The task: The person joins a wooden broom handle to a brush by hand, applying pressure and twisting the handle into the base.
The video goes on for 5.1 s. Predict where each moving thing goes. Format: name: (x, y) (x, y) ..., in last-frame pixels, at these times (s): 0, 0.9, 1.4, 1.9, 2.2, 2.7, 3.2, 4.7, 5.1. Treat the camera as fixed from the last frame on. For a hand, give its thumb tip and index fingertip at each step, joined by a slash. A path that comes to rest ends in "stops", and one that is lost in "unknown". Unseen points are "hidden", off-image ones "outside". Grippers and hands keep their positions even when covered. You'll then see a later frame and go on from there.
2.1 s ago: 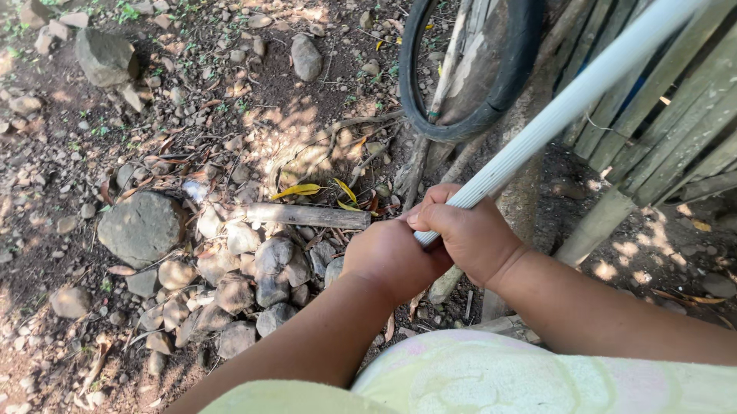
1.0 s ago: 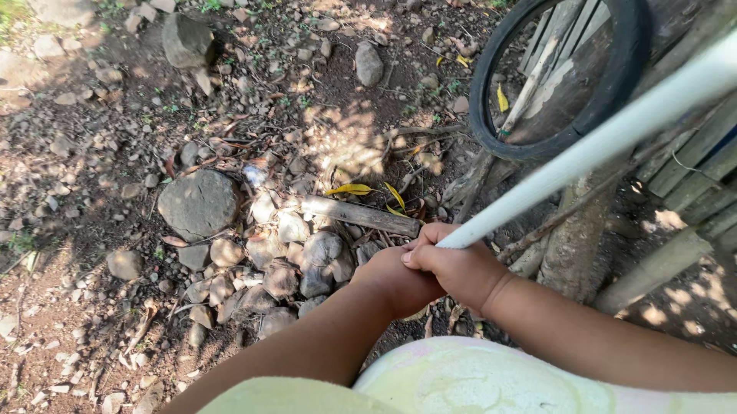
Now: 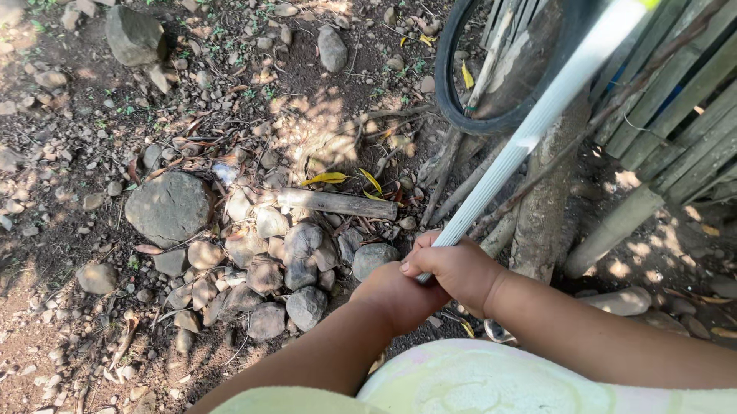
stick broom with white ribbed handle: (493, 181) (575, 189) (590, 205) (595, 104) (603, 96) (575, 151) (622, 123) (618, 154) (625, 142)
left hand: (450, 291)/(436, 282) (492, 286)/(471, 279) (495, 295)/(495, 273) (532, 212)/(506, 203) (520, 193)/(521, 180) (497, 242)/(505, 238) (521, 228)/(528, 216) (524, 258)/(523, 233) (531, 236)/(541, 216)
right hand: (409, 263)/(414, 271) (469, 236)/(473, 252) (460, 253)/(476, 267) (496, 142)/(501, 163) (515, 121)/(500, 143) (477, 201)/(466, 205) (528, 150)/(500, 175) (520, 176)/(478, 210) (534, 162)/(502, 190)

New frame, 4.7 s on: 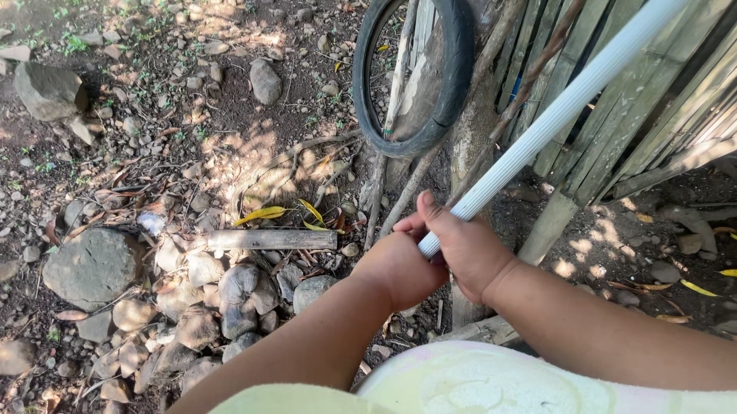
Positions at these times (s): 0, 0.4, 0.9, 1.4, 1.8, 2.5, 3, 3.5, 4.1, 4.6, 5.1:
stick broom with white ribbed handle: (507, 168) (509, 158) (504, 160) (501, 176) (527, 167) (524, 181) (565, 200) (604, 183) (612, 190) (624, 220) (616, 165)
left hand: (447, 271)/(446, 247) (452, 250)/(460, 229) (446, 257)/(455, 244) (446, 280)/(458, 265) (458, 258)/(456, 248) (452, 282)/(463, 274) (478, 272)/(483, 266) (524, 272)/(514, 262) (522, 292)/(517, 270) (531, 275)/(528, 262) (549, 252)/(528, 244)
right hand: (426, 197)/(398, 232) (428, 184)/(412, 212) (418, 191)/(399, 216) (418, 219)/(404, 241) (445, 196)/(418, 223) (433, 226)/(417, 245) (458, 235)/(448, 236) (496, 218)/(473, 230) (503, 220)/(482, 239) (511, 215)/(488, 224) (530, 176)/(503, 206)

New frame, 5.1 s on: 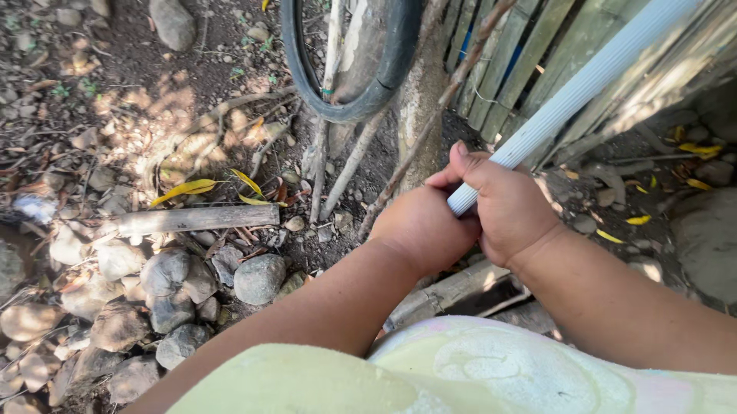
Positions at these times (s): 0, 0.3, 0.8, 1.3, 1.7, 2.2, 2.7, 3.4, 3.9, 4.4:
stick broom with white ribbed handle: (536, 131) (525, 71) (520, 64) (513, 79) (492, 106) (489, 97) (492, 95) (493, 94) (495, 127) (536, 133)
left hand: (483, 220)/(462, 215) (472, 152)/(457, 150) (472, 154)/(457, 151) (472, 156)/(462, 149) (445, 177)/(449, 174) (442, 182)/(447, 183) (451, 175)/(444, 183) (468, 164)/(464, 157) (451, 187)/(453, 183) (496, 198)/(473, 202)
right hand: (461, 147)/(437, 179) (441, 90)/(424, 113) (439, 111)/(426, 124) (446, 117)/(442, 129) (435, 138)/(433, 146) (437, 131)/(432, 144) (439, 126)/(435, 141) (433, 141)/(424, 151) (433, 168)/(422, 166) (473, 177)/(456, 175)

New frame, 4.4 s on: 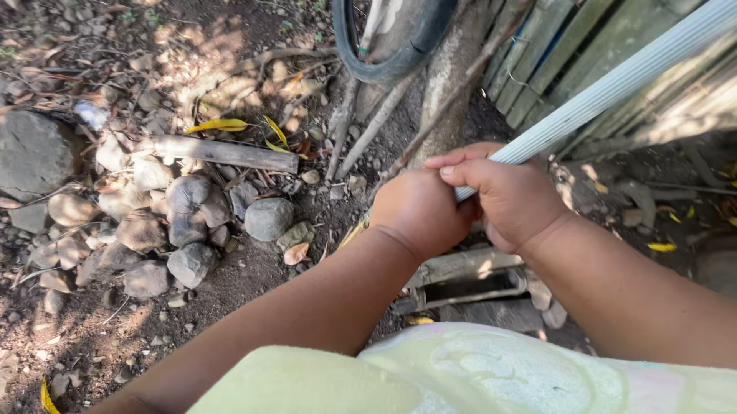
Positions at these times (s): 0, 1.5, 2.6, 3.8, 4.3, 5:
stick broom with white ribbed handle: (544, 133) (565, 254) (570, 239) (664, 225) (640, 259) (632, 190)
left hand: (478, 202)/(454, 201) (483, 289)/(484, 285) (485, 282)/(481, 277) (553, 282)/(531, 275) (537, 288)/(537, 283) (528, 239)/(506, 237)
right hand: (454, 172)/(437, 165) (472, 257)/(455, 248) (475, 259)/(457, 249) (558, 247)/(537, 240) (533, 254)/(519, 244) (532, 209)/(510, 202)

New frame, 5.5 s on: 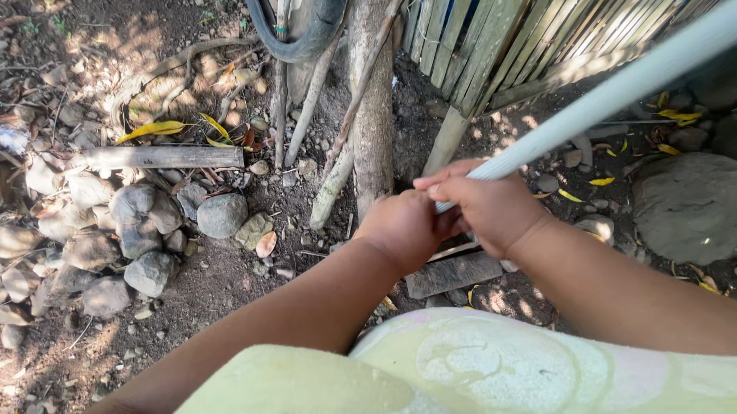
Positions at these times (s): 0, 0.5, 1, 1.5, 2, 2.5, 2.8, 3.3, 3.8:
stick broom with white ribbed handle: (527, 148) (510, 189) (516, 173) (531, 195) (551, 197) (514, 212) (520, 211) (456, 234) (403, 227)
left hand: (451, 220)/(434, 224) (439, 234)/(433, 234) (452, 235)/(437, 235) (460, 257)/(445, 258) (474, 260)/(461, 259) (441, 295)/(426, 294) (445, 283)/(427, 282) (397, 313)/(388, 311) (352, 286)/(342, 287)
right hand: (438, 191)/(424, 189) (423, 213)/(410, 208) (436, 205)/(415, 200) (442, 236)/(427, 232) (466, 230)/(449, 226) (437, 263)/(416, 263) (436, 253)/(412, 251) (372, 282)/(359, 290) (323, 265)/(313, 269)

